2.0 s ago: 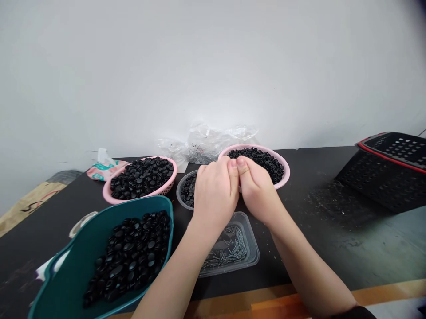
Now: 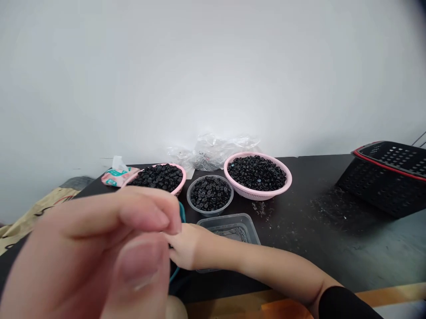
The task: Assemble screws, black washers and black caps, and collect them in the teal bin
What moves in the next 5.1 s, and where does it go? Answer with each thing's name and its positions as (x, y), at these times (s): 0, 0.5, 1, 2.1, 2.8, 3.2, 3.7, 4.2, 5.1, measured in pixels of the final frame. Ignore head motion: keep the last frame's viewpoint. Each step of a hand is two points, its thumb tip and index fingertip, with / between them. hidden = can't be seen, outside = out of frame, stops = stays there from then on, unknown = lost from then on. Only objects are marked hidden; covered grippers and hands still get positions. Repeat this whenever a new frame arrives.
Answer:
black washer with stem: hidden hidden (235, 176) (247, 174) (255, 185) (252, 184) (258, 189) (259, 188) (251, 174)
small spring-like metal screw: hidden hidden hidden hidden hidden hidden (273, 189) (268, 187) (257, 172)

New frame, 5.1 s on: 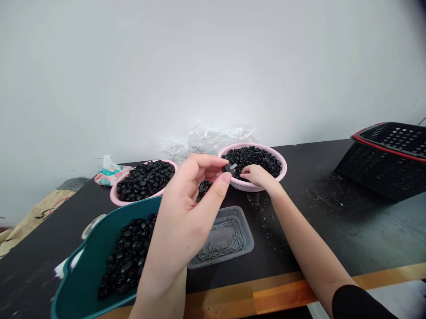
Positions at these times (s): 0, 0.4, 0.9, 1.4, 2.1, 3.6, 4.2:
black washer with stem: (227, 168) (226, 169) (228, 179) (232, 182) (232, 180) (257, 193) (254, 201)
small spring-like metal screw: (233, 167) (232, 167) (237, 178) hidden hidden hidden hidden
round black cap: hidden hidden (249, 172) (244, 180) (241, 178) (249, 192) (248, 200)
left hand: (228, 174)/(230, 167) (228, 173)/(229, 169) (226, 184)/(234, 174) (229, 192)/(239, 179) (231, 183)/(238, 174) (237, 191)/(254, 182) (239, 198)/(255, 196)
right hand: (238, 176)/(240, 175) (235, 165)/(237, 162) (250, 180)/(248, 164) (246, 188)/(248, 171) (242, 186)/(240, 168) (258, 200)/(239, 177) (256, 208)/(236, 190)

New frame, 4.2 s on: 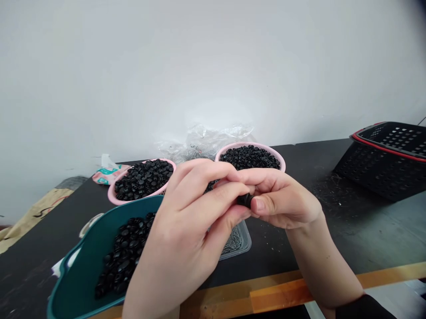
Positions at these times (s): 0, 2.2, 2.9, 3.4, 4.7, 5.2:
left hand: (234, 198)/(250, 196) (252, 310)/(245, 273) outside outside (193, 195)/(208, 199) (238, 208)/(242, 212)
right hand: (250, 209)/(230, 190) (146, 214)/(148, 211) (234, 156)/(235, 152) (243, 166)/(244, 161) (197, 178)/(200, 195) unknown

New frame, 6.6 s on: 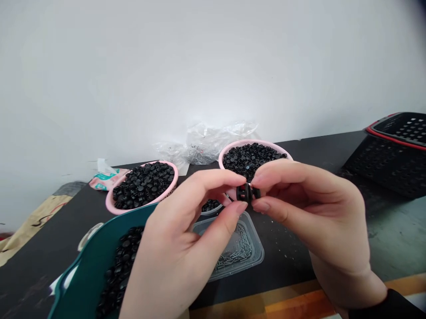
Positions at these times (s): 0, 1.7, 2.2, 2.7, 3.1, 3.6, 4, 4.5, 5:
round black cap: (244, 193) (237, 203) (244, 204) (231, 195) hidden hidden hidden hidden (239, 182)
black washer with stem: (256, 192) hidden hidden hidden hidden (259, 182) (250, 185) (247, 180) (261, 178)
left hand: (235, 202)/(248, 183) (230, 200)/(243, 183) (239, 204)/(246, 191) (226, 202)/(231, 186) (234, 191)/(246, 190) (222, 188)/(243, 189) (220, 189)/(239, 188) (227, 186)/(245, 182) (228, 190)/(238, 157)

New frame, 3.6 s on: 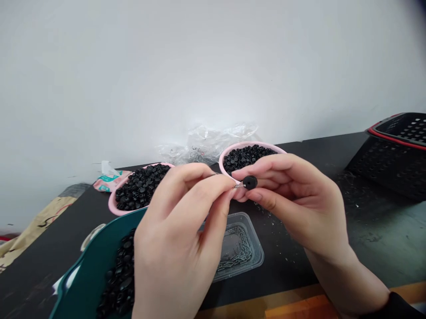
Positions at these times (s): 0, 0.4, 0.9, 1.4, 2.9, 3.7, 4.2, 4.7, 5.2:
round black cap: hidden hidden hidden (231, 183) (250, 198) (255, 201) (257, 201) (255, 198) (252, 196)
black washer with stem: (250, 183) (242, 185) (240, 181) (252, 179) (266, 200) (268, 205) (268, 203) (267, 202) (264, 197)
left hand: (216, 189)/(235, 189) (214, 190)/(232, 188) (221, 186)/(239, 183) (222, 191)/(229, 158) (230, 204)/(248, 187) (253, 203)/(267, 192) (255, 202)/(269, 191) (254, 204)/(275, 189) (251, 198)/(268, 183)
right hand: (245, 197)/(250, 171) (236, 197)/(237, 181) (234, 190)/(238, 175) (250, 190)/(252, 166) (253, 213)/(272, 193) (268, 199)/(288, 211) (267, 196)/(287, 210) (264, 196)/(282, 207) (263, 193)/(274, 197)

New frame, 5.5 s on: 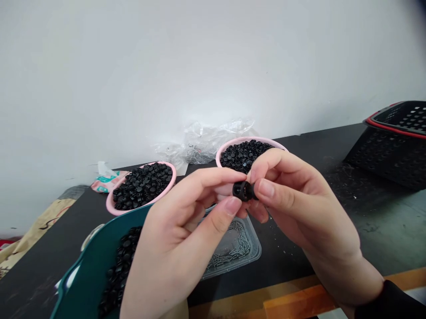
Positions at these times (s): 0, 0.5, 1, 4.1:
left hand: (243, 197)/(259, 181) (236, 196)/(250, 177) (229, 198)/(244, 177) (258, 248)/(258, 246)
right hand: (254, 185)/(265, 192) (248, 192)/(263, 193) (246, 193)/(255, 192) (232, 178)/(230, 177)

